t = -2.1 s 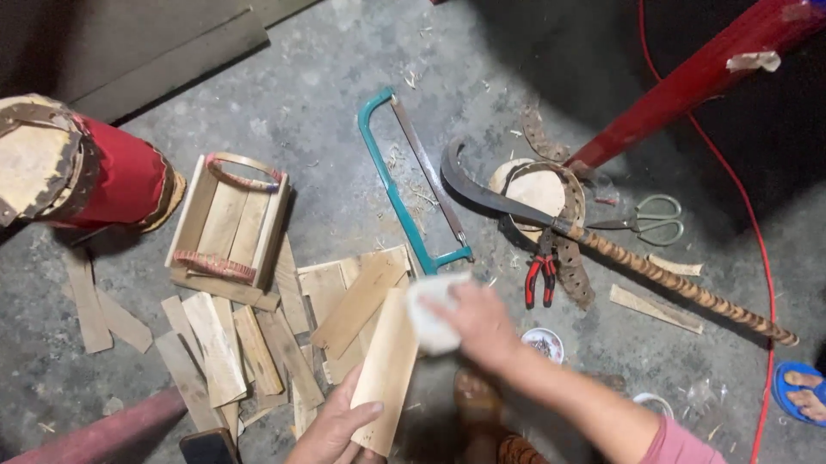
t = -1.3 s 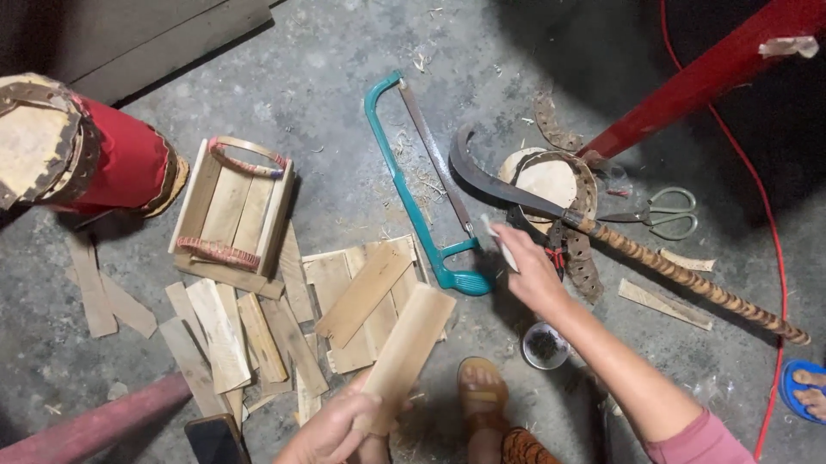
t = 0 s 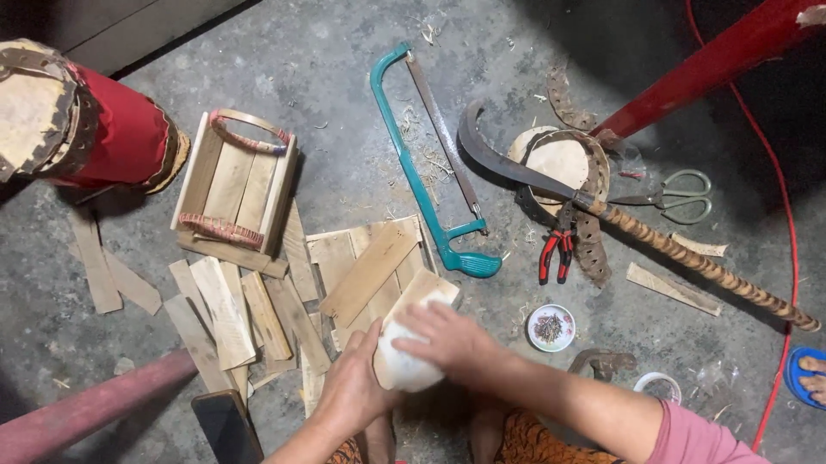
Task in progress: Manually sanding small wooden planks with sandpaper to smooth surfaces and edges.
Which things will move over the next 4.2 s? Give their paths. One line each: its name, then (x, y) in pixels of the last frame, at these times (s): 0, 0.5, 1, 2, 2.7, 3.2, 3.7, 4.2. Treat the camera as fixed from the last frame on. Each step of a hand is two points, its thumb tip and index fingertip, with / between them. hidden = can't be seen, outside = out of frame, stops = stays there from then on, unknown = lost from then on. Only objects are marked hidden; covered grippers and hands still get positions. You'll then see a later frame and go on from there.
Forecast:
pale wooden plank: (413, 326) (409, 327) (403, 327) (397, 323) (401, 325) (408, 319) (417, 323) (417, 352)
white-backed sandpaper piece: (410, 354) (416, 353) (423, 354) (439, 316) (431, 337) (417, 345) (407, 359) (456, 284)
left hand: (401, 393)/(382, 317) (396, 367)/(417, 354) (393, 372)/(405, 344) (385, 359)/(382, 316) (384, 368)/(379, 321) (385, 380)/(387, 322) (383, 401)/(402, 344) (383, 367)/(405, 367)
right hand: (418, 358)/(399, 331) (419, 350)/(402, 333) (430, 355)/(410, 335) (446, 327)/(425, 306) (427, 330)/(423, 291) (419, 347)/(400, 327) (413, 348)/(387, 336) (455, 280)/(443, 261)

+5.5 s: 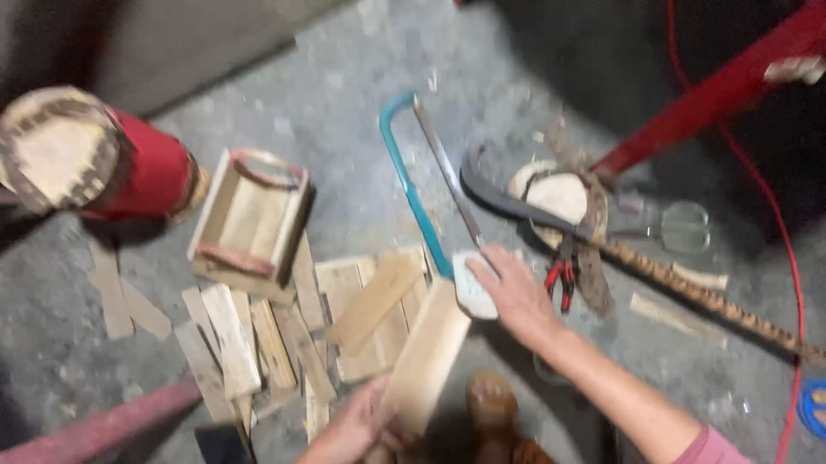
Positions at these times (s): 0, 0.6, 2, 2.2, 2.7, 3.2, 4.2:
pale wooden plank: (427, 357) (430, 334) (407, 347) (397, 345) (398, 357) (398, 358) (395, 348)
white-backed sandpaper piece: (478, 284) (476, 316) (498, 257) (471, 289) (431, 316) (407, 355) (402, 354)
left hand: (402, 400)/(412, 377) (402, 392)/(392, 339) (383, 394)/(390, 358) (379, 390)/(384, 360) (379, 396)/(386, 368) (380, 395)/(385, 366) (376, 402)/(383, 362)
right hand: (476, 288)/(469, 260) (452, 339)/(448, 329) (521, 275)/(487, 238) (471, 303)/(463, 271) (434, 332)/(406, 308) (412, 350)/(390, 330) (413, 349)/(390, 328)

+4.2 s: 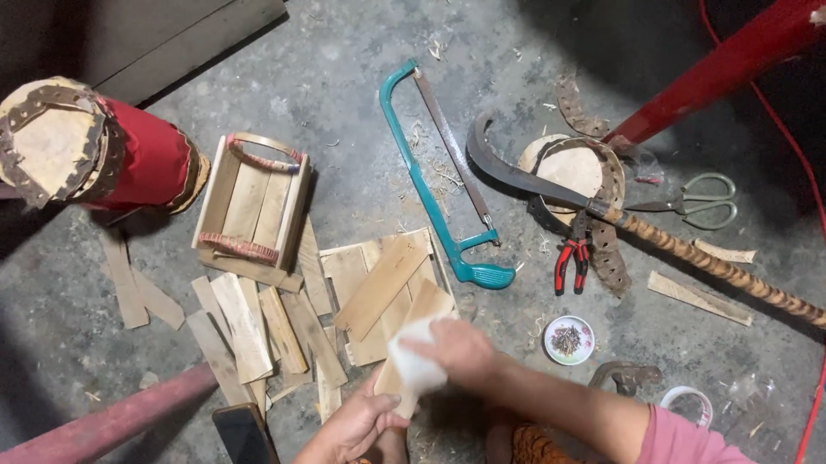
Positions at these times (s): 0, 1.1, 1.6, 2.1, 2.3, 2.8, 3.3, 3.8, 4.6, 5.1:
white-backed sandpaper piece: (419, 356) (431, 340) (446, 314) (423, 359) (452, 312) (460, 289) (478, 277) (447, 298) (437, 335) (427, 375)
left hand: (395, 402)/(402, 362) (375, 364)/(407, 364) (372, 366)/(408, 367) (403, 398)/(415, 367) (404, 396)/(411, 375) (400, 392)/(408, 367) (395, 395)/(401, 366) (387, 388)/(397, 360) (395, 370)/(417, 355) (404, 393)/(414, 359)
right hand: (431, 350)/(407, 329) (446, 342)/(426, 316) (458, 322)/(436, 298) (431, 354)/(410, 343) (465, 317)/(445, 298) (471, 297)/(441, 279) (494, 286)/(465, 264) (459, 307)/(443, 279) (450, 345)/(424, 317) (435, 364)/(413, 342)

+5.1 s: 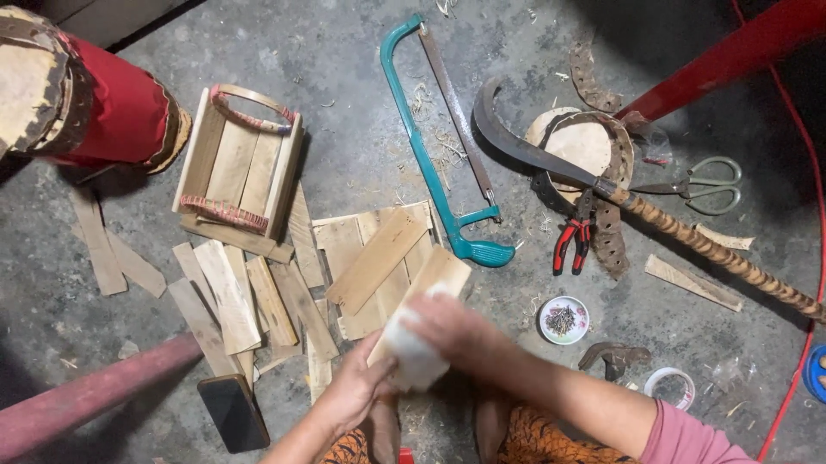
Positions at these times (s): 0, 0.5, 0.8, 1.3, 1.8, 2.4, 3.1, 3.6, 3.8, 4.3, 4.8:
pale wooden plank: (418, 314) (415, 344) (418, 286) (396, 309) (416, 342) (407, 321) (411, 343) (416, 336) (413, 333) stops
white-backed sandpaper piece: (418, 348) (430, 334) (459, 292) (453, 282) (435, 298) (414, 368) (485, 243) (449, 273) (495, 235) (433, 339) (419, 346)
left hand: (394, 365)/(404, 331) (385, 375)/(400, 346) (381, 341)/(370, 287) (394, 359)/(403, 330) (396, 388)/(417, 357) (393, 353)/(399, 315) (384, 377)/(398, 329) (393, 381)/(405, 330) (383, 361)/(408, 350) (395, 363)/(401, 332) (397, 360)/(406, 330)
right hand: (427, 337)/(405, 315) (439, 334)/(414, 307) (453, 319)/(440, 294) (460, 311)/(437, 262) (430, 322)/(408, 294) (426, 358)/(403, 342) (484, 251)/(481, 221) (458, 284)/(437, 264) (507, 262)/(493, 239) (442, 338)/(425, 310) (436, 342)/(412, 319)

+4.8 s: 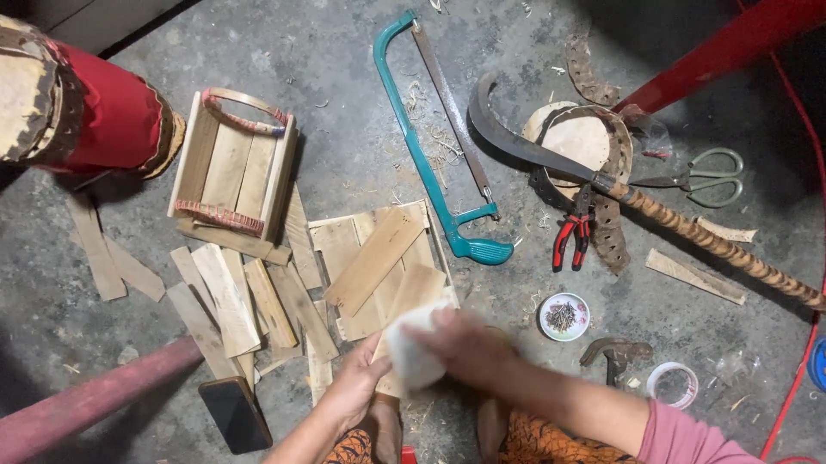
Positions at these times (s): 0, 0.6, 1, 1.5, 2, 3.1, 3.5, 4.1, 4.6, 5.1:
pale wooden plank: (408, 330) (411, 325) (416, 350) (393, 297) (397, 316) (402, 321) (411, 324) (412, 334) (416, 337) (409, 339)
white-backed sandpaper piece: (418, 345) (401, 349) (436, 313) (515, 215) (414, 350) (420, 333) (413, 339) (415, 348) (404, 359) (403, 356)
left hand: (396, 360)/(405, 329) (391, 374)/(401, 339) (395, 361)/(419, 346) (375, 330)/(393, 330) (407, 369)/(393, 329) (397, 382)/(387, 331) (396, 390)/(388, 328) (399, 399)/(390, 334) (386, 381)/(399, 359) (382, 387)/(394, 350)
right hand: (435, 341)/(411, 318) (409, 336)/(390, 317) (442, 307)/(435, 291) (513, 236)/(510, 185) (434, 341)/(407, 316) (433, 332)/(410, 313) (422, 335)/(400, 316) (422, 338)/(404, 325) (415, 363)/(387, 346) (412, 348)/(390, 330)

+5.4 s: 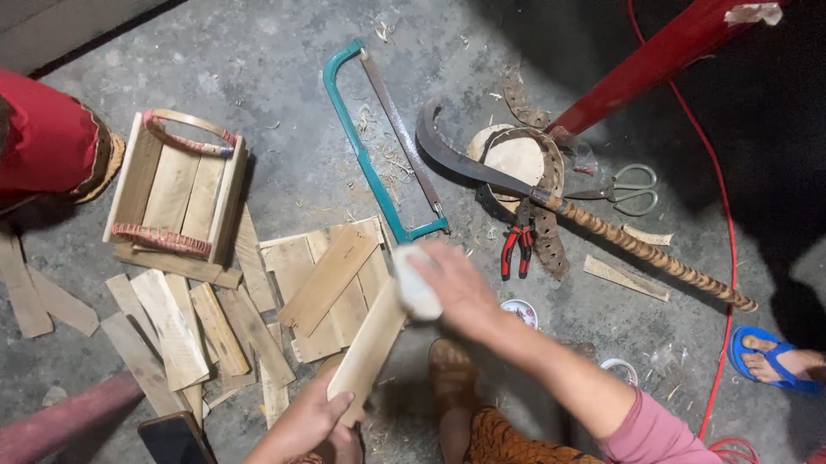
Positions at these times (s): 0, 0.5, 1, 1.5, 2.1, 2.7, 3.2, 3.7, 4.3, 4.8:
pale wooden plank: (369, 349) (376, 361) (385, 357) (376, 351) (378, 357) (368, 344) stops
white-backed sandpaper piece: (417, 281) (383, 356) (428, 318) (405, 323) (404, 328) (452, 273) (412, 300) (420, 299) (386, 363) (387, 371)
left hand: (345, 401)/(357, 364) (355, 392)/(365, 379) (353, 386)/(364, 373) (357, 379)/(371, 355) (362, 382)/(377, 377) (339, 377)/(352, 362) (355, 396)/(368, 348) (351, 391)/(367, 352) (347, 396)/(363, 357) (350, 405)/(363, 356)
right hand: (411, 300)/(395, 261) (394, 383)/(374, 349) (436, 325)/(410, 319) (415, 346)/(375, 335) (408, 346)/(382, 331) (460, 284)/(444, 262) (412, 326)/(382, 310) (425, 314)/(403, 297) (396, 371)/(372, 352) (393, 369)/(369, 361)

